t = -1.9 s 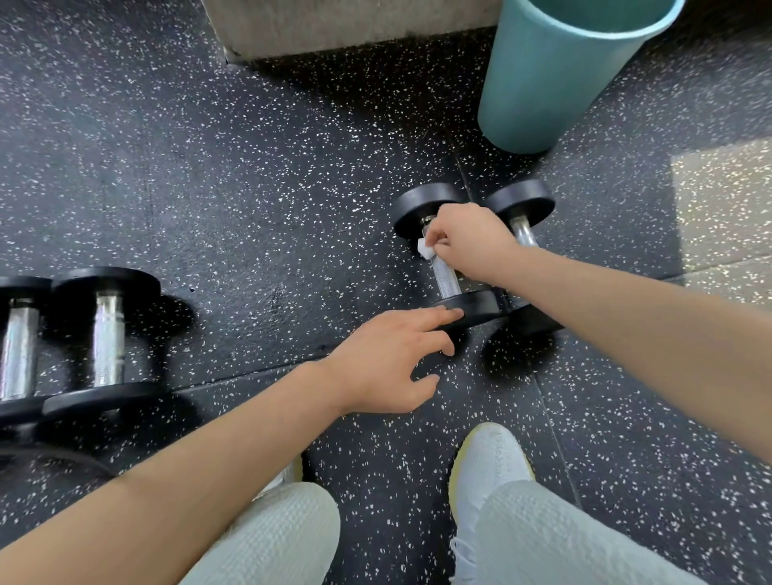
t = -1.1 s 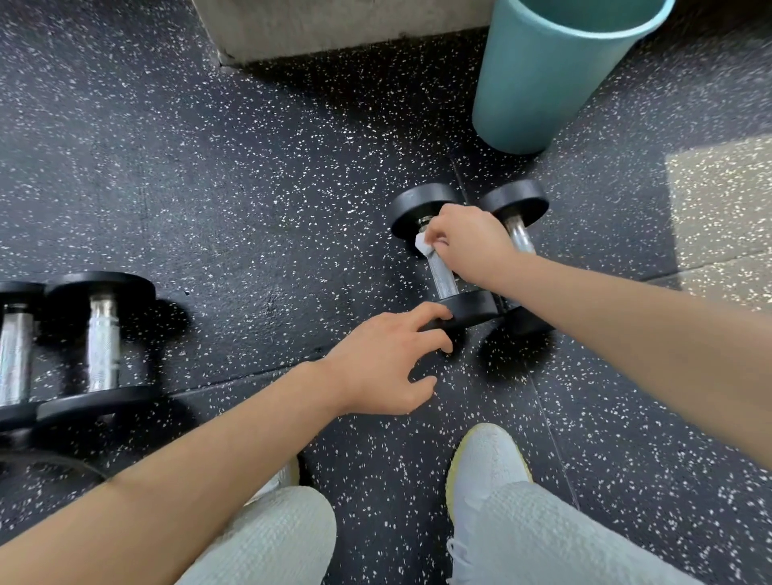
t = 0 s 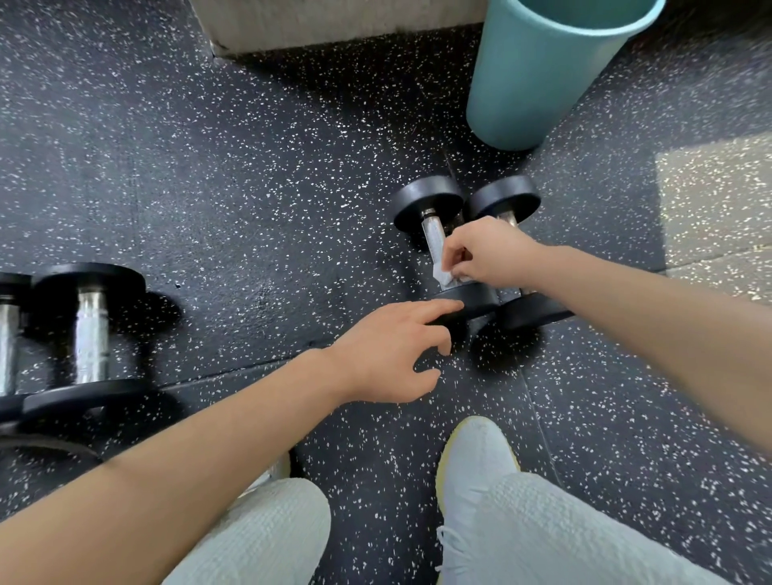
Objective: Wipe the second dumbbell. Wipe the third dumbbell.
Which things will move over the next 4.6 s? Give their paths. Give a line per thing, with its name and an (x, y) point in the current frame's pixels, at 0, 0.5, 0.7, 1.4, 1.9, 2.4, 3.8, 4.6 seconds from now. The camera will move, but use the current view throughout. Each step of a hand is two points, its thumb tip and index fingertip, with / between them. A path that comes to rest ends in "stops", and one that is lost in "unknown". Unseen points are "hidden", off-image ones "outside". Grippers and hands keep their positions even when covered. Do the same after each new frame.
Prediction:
small white wipe: (443, 276) (432, 250) (424, 228) (437, 279) (312, 273) (77, 318) (49, 345) (56, 354)
black dumbbell with thin plates: (92, 337) (92, 337) (92, 337) (92, 337) (92, 337) (92, 337) (79, 347) (78, 343)
left hand: (437, 369)/(447, 352) (440, 366)/(447, 349) (437, 370)/(443, 352) (421, 379)/(444, 360) (238, 356)/(245, 331) (10, 334)/(11, 362) (18, 386)/(15, 405) (21, 387)/(19, 408)
right hand: (461, 272)/(450, 273) (449, 239)/(437, 250) (446, 222)/(433, 227) (452, 269)/(441, 278) (324, 271)/(312, 271) (93, 310)/(77, 312) (61, 342)/(54, 346) (66, 348)/(67, 357)

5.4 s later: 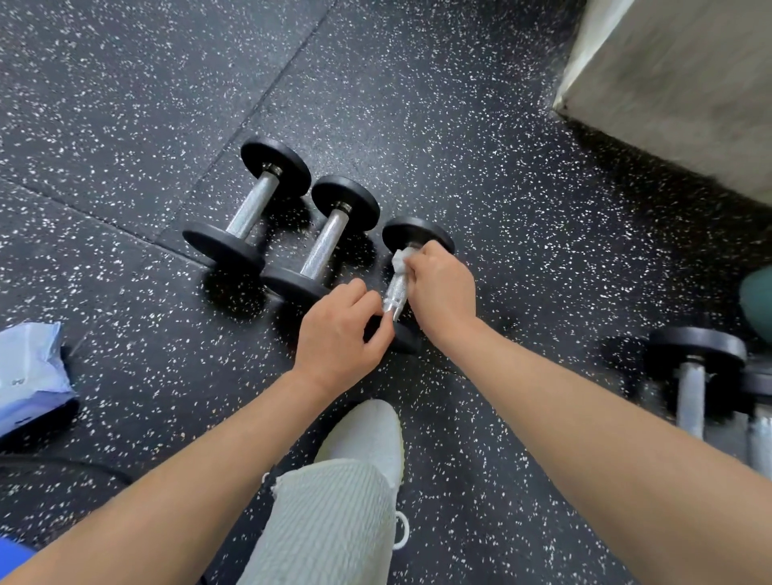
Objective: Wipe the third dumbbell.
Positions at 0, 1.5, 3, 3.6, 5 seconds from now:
small white wipe: (402, 259) hidden hidden (412, 273) (411, 298)
black dumbbell with thin plates: (398, 287) (409, 286) (419, 289) stops
left hand: (382, 307)/(368, 320) (392, 325)/(384, 326) (406, 328)/(399, 323) (407, 329)/(401, 326) (414, 337)/(409, 337)
right hand: (415, 268)/(413, 274) (399, 319)/(390, 321) (419, 327)/(406, 328) (426, 281)/(422, 285) (425, 304)/(414, 305)

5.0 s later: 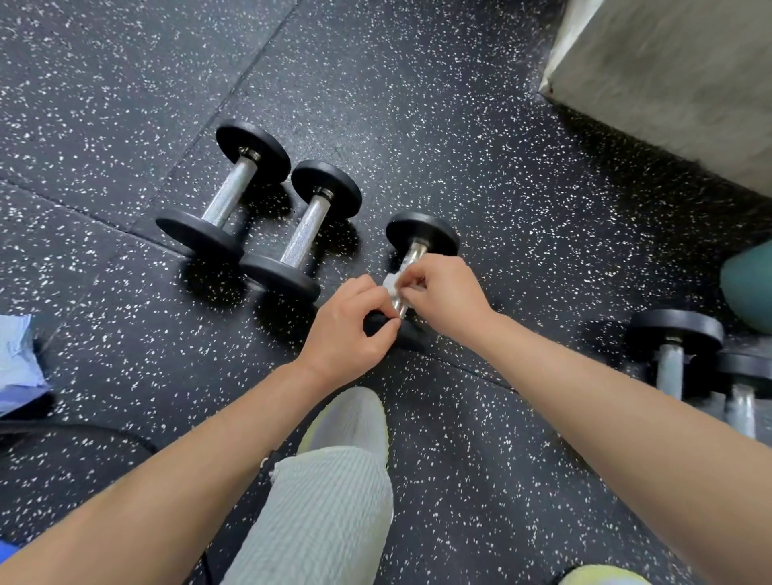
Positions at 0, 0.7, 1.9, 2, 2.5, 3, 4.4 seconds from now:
small white wipe: (392, 285) (401, 271) (401, 279) (411, 255) (418, 253) (420, 257) (419, 276)
black dumbbell with thin plates: (405, 279) (410, 282) (412, 283) (413, 284) (418, 286) (421, 287) (430, 291)
left hand: (395, 323)/(389, 323) (401, 323)/(397, 323) (406, 326)/(400, 323) (408, 329)/(404, 326) (412, 338)/(419, 328) stops
right hand: (407, 291)/(395, 291) (417, 279)/(407, 280) (414, 281)/(403, 284) (427, 256)/(419, 262) (434, 253)/(430, 261) (430, 257)/(428, 264) (437, 278)/(423, 281)

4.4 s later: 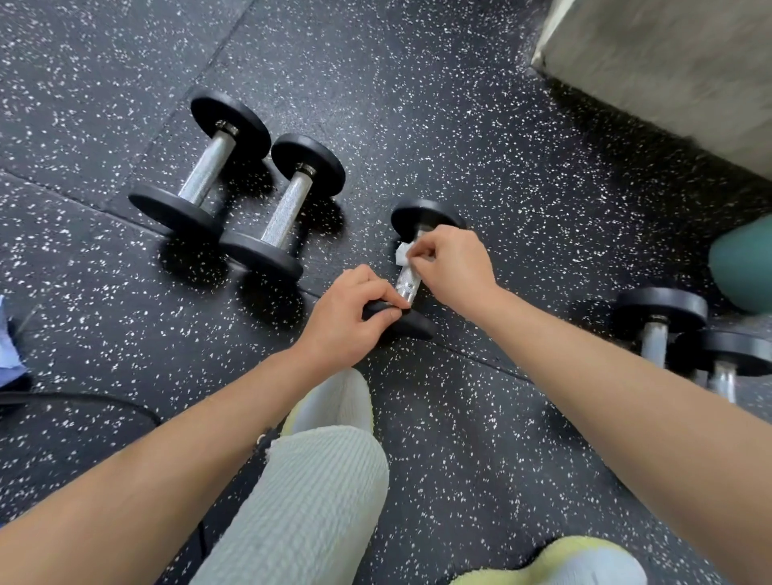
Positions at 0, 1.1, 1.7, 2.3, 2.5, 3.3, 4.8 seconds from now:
small white wipe: (403, 255) (405, 283) (414, 269) (422, 255) (425, 248) (435, 249) (454, 271)
black dumbbell with thin plates: (413, 269) (424, 272) (428, 272) (429, 275) (430, 275) (439, 279) (468, 286)
left hand: (397, 312)/(402, 308) (405, 331)/(418, 313) (410, 333)/(421, 315) (414, 333)/(428, 315) (415, 331)/(431, 316) (421, 337)/(436, 319) (451, 344)/(465, 330)
right hand: (421, 257)/(407, 259) (417, 295)/(408, 297) (417, 303)/(412, 305) (437, 265)/(437, 272) (440, 261)/(438, 262) (450, 257)/(446, 259) (462, 280)/(455, 277)

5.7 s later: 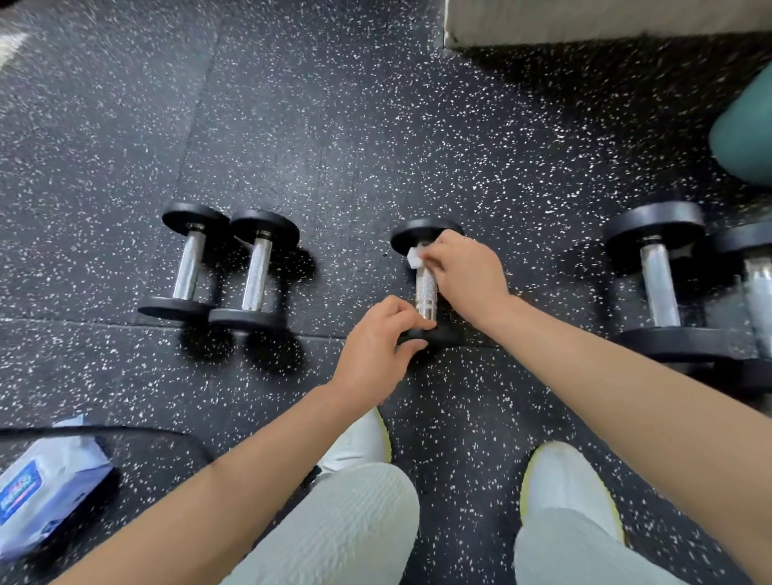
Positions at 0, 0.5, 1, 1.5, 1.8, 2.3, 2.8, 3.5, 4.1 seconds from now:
small white wipe: (415, 257) (416, 253) (415, 259) (418, 272) (421, 287) (424, 286) (426, 293) (429, 292) hidden
black dumbbell with thin plates: (426, 285) (426, 282) (427, 283) (428, 283) (433, 282) (437, 284) (439, 283) stops
left hand: (422, 341)/(430, 324) (421, 340)/(432, 321) (421, 338)/(430, 323) (419, 338)/(432, 324) (431, 340)/(434, 325) (431, 344)/(437, 325) (434, 344)/(435, 327) (437, 342)/(441, 327) (439, 333)/(442, 324)
right hand: (429, 260)/(423, 261) (434, 266)/(429, 258) (432, 267)/(431, 269) (433, 274)/(428, 277) (435, 289)/(429, 291) (440, 285)/(432, 289) (443, 293)/(436, 296) (447, 296)/(437, 300) (455, 320)/(446, 323)

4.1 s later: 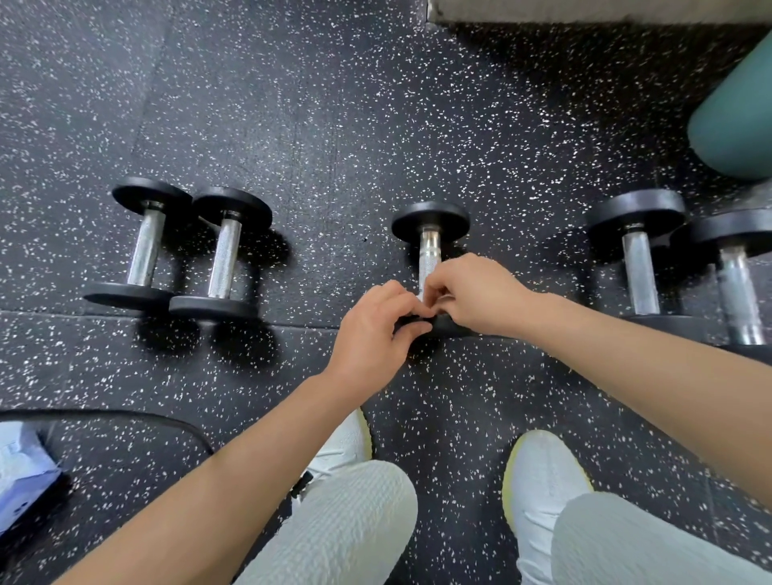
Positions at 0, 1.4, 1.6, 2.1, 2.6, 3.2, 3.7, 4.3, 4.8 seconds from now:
small white wipe: hidden (423, 264) (426, 243) (427, 238) (429, 250) (433, 282) (438, 289) (450, 296) (447, 276)
black dumbbell with thin plates: (429, 269) (434, 270) (437, 270) (438, 270) (443, 270) (446, 270) (448, 269) (455, 269) (459, 269)
left hand: (424, 323)/(427, 313) (427, 333)/(436, 316) (434, 331)/(446, 316) (442, 330)/(448, 316) (445, 333)/(456, 312) (445, 330)/(453, 318) (438, 325)/(448, 318) (438, 327)/(467, 315) (447, 329)/(462, 318)
right hand: (440, 308)/(430, 312) (451, 278)/(444, 278) (448, 249)/(439, 251) (441, 243)/(437, 246) (440, 251)/(433, 257) (447, 285)/(439, 292) (454, 296)/(445, 304) (465, 304)/(455, 312) (463, 274)/(454, 281)

